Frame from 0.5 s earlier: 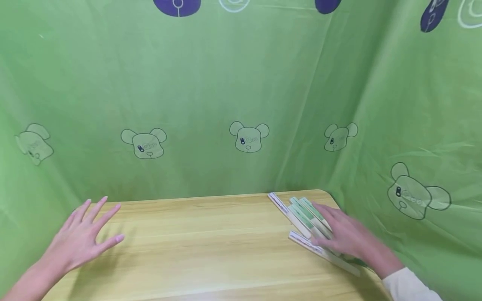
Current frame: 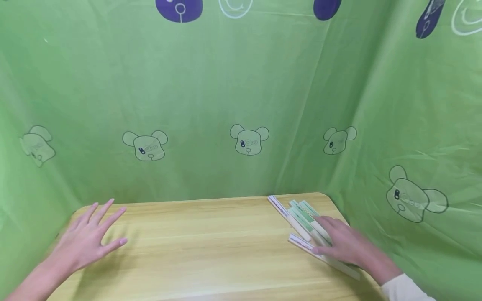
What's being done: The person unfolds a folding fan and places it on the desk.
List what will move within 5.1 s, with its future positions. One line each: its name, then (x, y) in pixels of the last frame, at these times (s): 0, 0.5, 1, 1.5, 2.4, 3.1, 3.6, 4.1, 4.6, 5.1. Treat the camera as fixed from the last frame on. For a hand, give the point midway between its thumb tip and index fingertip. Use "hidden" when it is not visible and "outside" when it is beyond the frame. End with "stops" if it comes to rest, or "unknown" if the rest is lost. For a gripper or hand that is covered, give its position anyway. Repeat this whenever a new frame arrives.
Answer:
left hand: (140, 222) (143, 220) (146, 218) (155, 215) (170, 218) (184, 220) (195, 219) (199, 218) (204, 216) (210, 216)
right hand: (323, 230) (324, 238) (323, 245) (327, 252) (331, 256) (336, 260) (339, 260) (340, 263) (340, 262) (339, 260)

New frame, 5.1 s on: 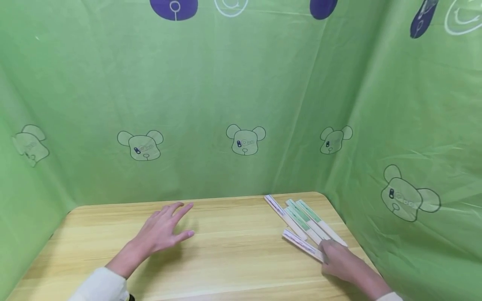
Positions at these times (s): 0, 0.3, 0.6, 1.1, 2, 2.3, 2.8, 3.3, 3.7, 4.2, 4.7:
white folding fan with red blossom print: (316, 253) (314, 251) (312, 249) (308, 246) (304, 240) (300, 238) (292, 237) (284, 234) (278, 231) (270, 229) (261, 227)
left hand: (206, 216) (210, 215) (214, 215) (218, 213) (232, 210) (236, 210) (235, 209) (235, 209) (238, 209) (241, 210) (243, 207)
right hand: (334, 258) (331, 255) (329, 253) (325, 247) (320, 240) (316, 240) (306, 237) (297, 235) (292, 232) (283, 229) (275, 228)

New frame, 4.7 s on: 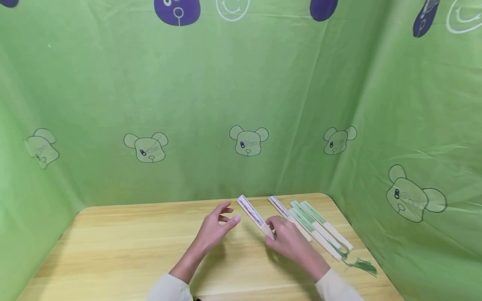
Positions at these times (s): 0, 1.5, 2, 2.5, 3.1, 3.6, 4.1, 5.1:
white folding fan with red blossom print: (265, 227) (233, 229) (229, 231) (223, 233) (222, 241) (218, 245) (217, 245) (212, 245)
left hand: (247, 207) (235, 211) (232, 214) (226, 216) (227, 223) (225, 225) (222, 224) (216, 223)
right hand: (279, 229) (247, 233) (242, 232) (233, 236) (223, 243) (221, 249) (221, 252) (229, 251)

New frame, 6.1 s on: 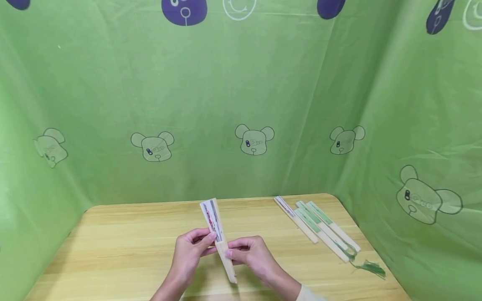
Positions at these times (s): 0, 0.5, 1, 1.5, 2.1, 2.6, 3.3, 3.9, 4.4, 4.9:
white folding fan with red blossom print: (220, 240) (221, 237) (222, 237) (223, 238) (224, 237) (224, 237) (224, 235) (225, 234) stops
right hand: (236, 248) (238, 245) (240, 246) (241, 246) (243, 245) (243, 244) (244, 244) (245, 244) (247, 242) (249, 240)

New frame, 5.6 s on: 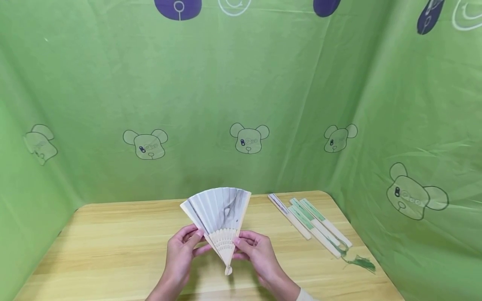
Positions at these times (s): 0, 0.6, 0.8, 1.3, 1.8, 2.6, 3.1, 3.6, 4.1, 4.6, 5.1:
white folding fan with red blossom print: (221, 227) (220, 223) (220, 222) (221, 220) (223, 219) (223, 215) (224, 213) (224, 211) (225, 208) (226, 205) (227, 202)
left hand: (215, 226) (212, 224) (211, 224) (210, 223) (210, 223) (207, 224) (206, 225) stops
right hand: (244, 237) (245, 234) (246, 233) (248, 233) (251, 232) (254, 231) (255, 230) (257, 229) (259, 229) (262, 227) (263, 227)

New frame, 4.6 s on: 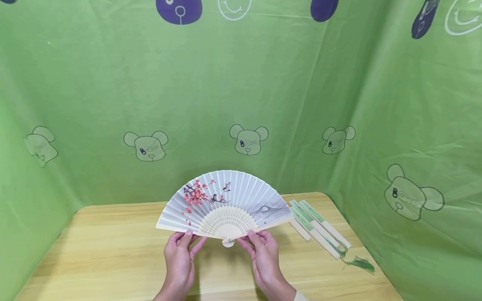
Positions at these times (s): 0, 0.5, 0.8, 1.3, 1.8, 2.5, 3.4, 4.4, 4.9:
white folding fan with red blossom print: (226, 206) (227, 203) (227, 205) (219, 206) (212, 209) (199, 215) (172, 223) (152, 234) (141, 233)
left hand: (203, 227) (202, 226) (200, 225) (188, 223) (176, 223) (162, 226) (131, 239) (109, 251) (99, 250)
right hand: (261, 228) (262, 228) (263, 226) (268, 223) (270, 224) (266, 228) (242, 229) (222, 244) (210, 244)

